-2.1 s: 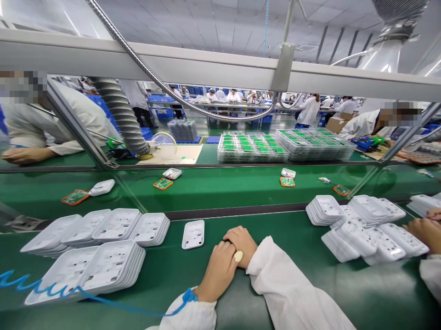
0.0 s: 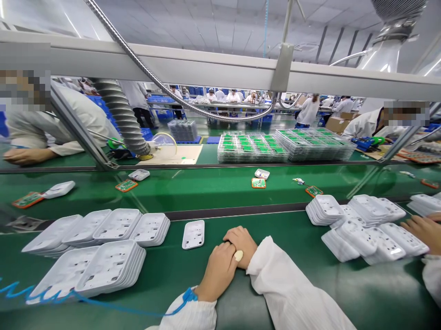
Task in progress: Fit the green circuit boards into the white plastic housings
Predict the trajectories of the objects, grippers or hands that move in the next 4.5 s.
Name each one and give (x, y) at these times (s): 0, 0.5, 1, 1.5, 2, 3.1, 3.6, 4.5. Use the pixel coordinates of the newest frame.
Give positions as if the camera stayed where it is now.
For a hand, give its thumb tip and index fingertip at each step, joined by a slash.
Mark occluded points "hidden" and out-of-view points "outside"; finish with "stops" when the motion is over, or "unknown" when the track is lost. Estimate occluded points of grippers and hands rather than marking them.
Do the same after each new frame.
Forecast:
green circuit board with orange frame: (314, 192) (314, 192) (314, 192) (314, 192) (283, 192) (227, 283) (228, 284) (221, 276)
left hand: (237, 251)/(238, 256) (237, 250)/(238, 256) (237, 251)/(238, 256) (237, 251)/(237, 258) (232, 247)/(234, 237) (224, 244)/(225, 248) (229, 254)/(234, 250) (236, 257)/(237, 254)
right hand: (226, 246)/(224, 243) (226, 248)/(223, 244) (227, 247)/(224, 243) (226, 248)/(224, 245) (270, 199)/(272, 192) (242, 233)/(240, 231) (251, 240)/(248, 240) (244, 248)/(241, 252)

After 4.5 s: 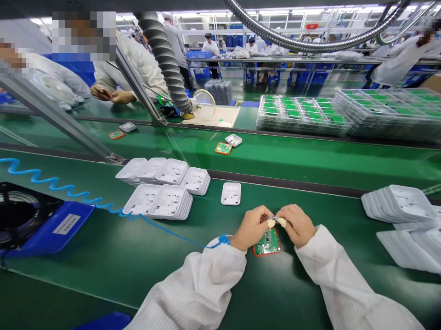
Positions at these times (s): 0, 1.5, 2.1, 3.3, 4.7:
green circuit board with orange frame: (267, 242) (229, 254) (257, 243) (272, 220) hidden
white plastic housing: (231, 193) (243, 200) (259, 211) (259, 216) (256, 213)
left hand: (271, 223)/(273, 221) (232, 197)/(237, 194) (254, 213)/(257, 199) (252, 202)/(257, 205) (249, 203)/(256, 197)
right hand: (282, 218)/(276, 220) (262, 212)/(256, 208) (273, 206)/(264, 202) (263, 212)/(261, 214) (262, 216)/(261, 216)

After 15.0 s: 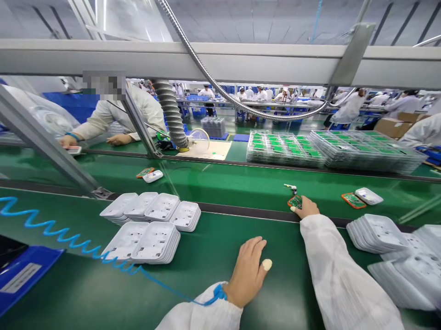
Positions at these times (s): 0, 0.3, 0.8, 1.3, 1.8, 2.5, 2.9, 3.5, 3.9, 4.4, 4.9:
green circuit board with orange frame: (295, 203) (285, 202) (276, 208) (267, 285) (267, 282) (273, 284) (278, 288) (267, 284) (260, 281) (253, 286) (249, 284)
left hand: (265, 261)/(268, 243) (263, 258)/(266, 241) (262, 256)/(265, 240) (259, 251)/(260, 240) (259, 252)/(262, 244) (269, 245)/(265, 246) (261, 249)/(260, 251) (264, 244)/(262, 240) (256, 246)/(256, 246) (257, 250)/(258, 250) (254, 250)/(258, 251)
right hand: (292, 207)/(301, 197) (281, 204)/(294, 200) (280, 206)/(288, 211) (281, 232)/(281, 237) (274, 226)/(277, 232) (290, 243)/(285, 241) (268, 228)/(264, 227) (260, 225)/(258, 224) (267, 241)/(263, 241) (267, 246)/(262, 247) (266, 249)/(262, 250)

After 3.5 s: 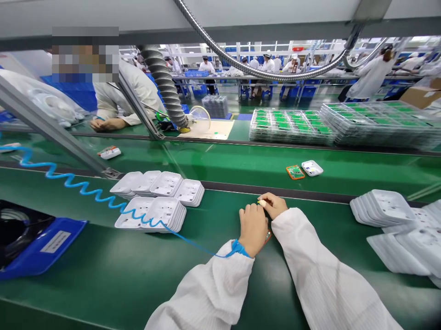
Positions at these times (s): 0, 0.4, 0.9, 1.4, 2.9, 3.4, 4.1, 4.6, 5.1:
green circuit board with orange frame: (260, 241) (253, 238) (253, 242) (252, 242) (266, 248) (264, 251) (260, 251) (262, 253) (263, 257)
white plastic housing: (135, 212) (135, 212) (135, 212) (135, 212) (134, 216) (142, 216) (253, 221) (254, 228) (253, 233)
left hand: (264, 217)/(263, 214) (256, 219)/(256, 219) (257, 222)/(258, 222) (254, 222)/(258, 223) (145, 208)/(145, 207) (150, 208)/(150, 208) (243, 221)/(249, 207) (251, 230)/(252, 213) (246, 225)/(248, 221)
right hand: (261, 201)/(259, 200) (267, 215)/(263, 215) (267, 219)/(262, 220) (265, 221)/(262, 222) (266, 218)/(264, 217) (265, 219)/(261, 215) (266, 222)/(258, 215) (266, 223)/(256, 218) (258, 224)/(256, 219)

